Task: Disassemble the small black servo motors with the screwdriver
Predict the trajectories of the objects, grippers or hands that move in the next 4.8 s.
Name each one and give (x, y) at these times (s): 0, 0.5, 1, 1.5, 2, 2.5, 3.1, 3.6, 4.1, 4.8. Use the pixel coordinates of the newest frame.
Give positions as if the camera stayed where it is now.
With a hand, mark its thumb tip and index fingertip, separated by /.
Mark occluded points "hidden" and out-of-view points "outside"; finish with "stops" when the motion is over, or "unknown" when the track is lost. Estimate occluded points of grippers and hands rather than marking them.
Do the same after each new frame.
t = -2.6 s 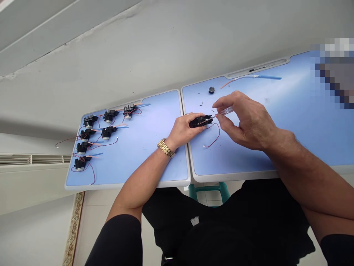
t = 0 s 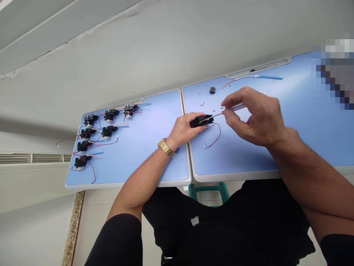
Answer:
small screwdriver with clear handle: (226, 112) (227, 105) (228, 100) (233, 94) (220, 97) (215, 125) (221, 119) (245, 82) (238, 96) (247, 76)
black plastic servo cover: hidden hidden hidden hidden hidden hidden (211, 112) (228, 95) (230, 94) (225, 88)
right hand: (227, 111)/(220, 111) (229, 103)/(221, 101) (234, 97)/(223, 91) (232, 94)/(233, 98) (228, 106)/(217, 104) (211, 123)/(207, 116) (213, 117)/(210, 112) (225, 96)/(227, 98) (228, 98)/(231, 94) (240, 87)/(234, 81)

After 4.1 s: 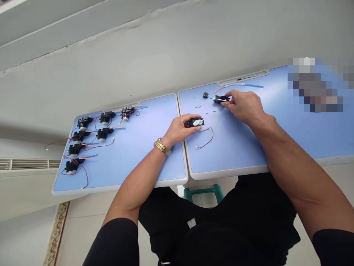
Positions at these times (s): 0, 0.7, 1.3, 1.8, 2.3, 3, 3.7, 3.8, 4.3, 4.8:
small screwdriver with clear handle: (228, 101) (234, 84) (211, 119) (213, 115) (286, 80) (298, 76) (289, 73) (290, 69) (321, 71) (221, 95)
black servo motor with red wire: (194, 123) (194, 122) (194, 121) (205, 123) (263, 98) (273, 93) (269, 86) (269, 83) stops
right hand: (220, 103)/(222, 99) (229, 93)/(224, 88) (201, 124)/(202, 118) (205, 120)/(204, 119) (266, 89)/(273, 94) (275, 81)/(275, 80) (270, 74)/(271, 77) (270, 71)/(272, 73) (296, 67)/(296, 71) (212, 96)/(215, 108)

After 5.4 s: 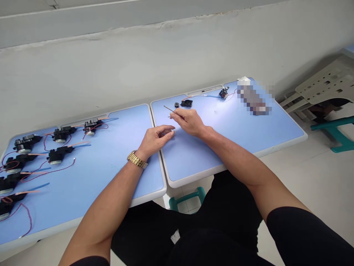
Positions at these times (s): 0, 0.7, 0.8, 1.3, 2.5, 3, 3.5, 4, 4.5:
small screwdriver with clear handle: (174, 112) (174, 114) (173, 113) (178, 107) (197, 89) (193, 102) stops
black servo motor with red wire and blue tube: (92, 126) (92, 126) (92, 126) (95, 128) (142, 112) (144, 115) (144, 116) (146, 117) (151, 121)
left hand: (175, 133)/(175, 130) (175, 133)/(176, 130) (167, 126)/(169, 124) (94, 133)/(89, 130) (150, 116)/(144, 113) (152, 118)/(146, 112) (153, 121)/(147, 116) (153, 116)/(150, 116) (158, 125)/(154, 117)
right hand: (169, 114)/(173, 122) (169, 118)/(173, 124) (169, 117)/(175, 125) (175, 111)/(181, 122) (193, 91)/(189, 103) (189, 108)/(189, 101) (189, 109)/(192, 105) (188, 108)/(193, 103) (191, 107)/(189, 99)

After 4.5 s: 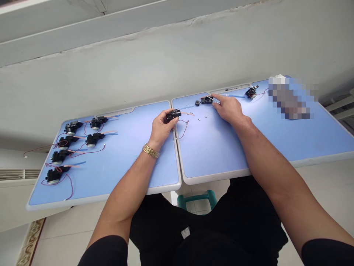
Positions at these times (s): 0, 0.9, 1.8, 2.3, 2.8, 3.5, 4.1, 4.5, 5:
small screwdriver with clear handle: (216, 100) (206, 106) (197, 108) (197, 110) (203, 99) (204, 113) stops
black servo motor with red wire and blue tube: (173, 115) (177, 120) (164, 112) (164, 111) (177, 119) (179, 122) stops
left hand: (179, 120)/(176, 112) (185, 124)/(181, 118) (173, 112)/(168, 110) (173, 112)/(168, 110) (184, 125)/(181, 116) (188, 127)/(185, 119) stops
right hand: (214, 104)/(211, 96) (204, 109)/(200, 103) (197, 111)/(200, 118) (192, 114)/(197, 122) (196, 101)/(196, 110) (199, 109)/(203, 110) (203, 106)/(209, 113) stops

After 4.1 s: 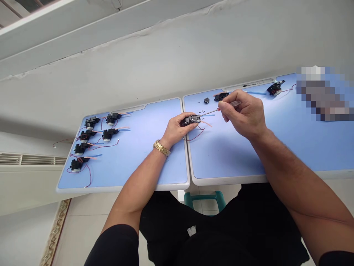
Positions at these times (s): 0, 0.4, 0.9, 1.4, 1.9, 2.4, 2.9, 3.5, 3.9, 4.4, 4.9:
small screwdriver with clear handle: (219, 109) (220, 109) (219, 110) (217, 114) (216, 117) (215, 118) (217, 116) (217, 115) stops
right hand: (217, 104)/(224, 111) (216, 104)/(223, 113) (216, 105)/(222, 113) (213, 111)/(219, 117) (215, 113)/(218, 115) (217, 115)/(215, 115) (218, 116)/(211, 110) (214, 113)/(217, 112) (215, 111)/(219, 112) (218, 112)/(213, 109) (214, 114)/(213, 109)

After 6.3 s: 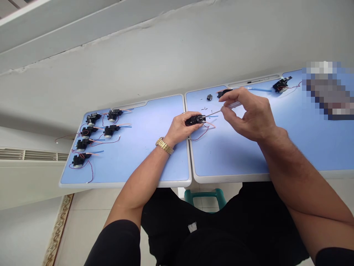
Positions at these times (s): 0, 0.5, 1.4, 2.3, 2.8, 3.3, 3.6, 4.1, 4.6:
small screwdriver with clear handle: (223, 110) (226, 109) (208, 110) (203, 116) (202, 117) (203, 117) (217, 107) (217, 104) (221, 113)
left hand: (203, 125)/(202, 117) (203, 125)/(202, 117) (205, 126)/(204, 117) (205, 129)/(206, 121) (206, 131)/(208, 123) (206, 129)/(206, 122) (200, 123)/(198, 116) (199, 125)/(196, 118) (201, 129)/(201, 120)
right hand: (224, 109)/(220, 106) (225, 105)/(223, 103) (212, 117)/(209, 116) (207, 120)/(206, 124) (206, 120)/(208, 125) (207, 120)/(207, 124) (214, 111)/(215, 114) (213, 106)/(213, 111) (220, 101)/(218, 107)

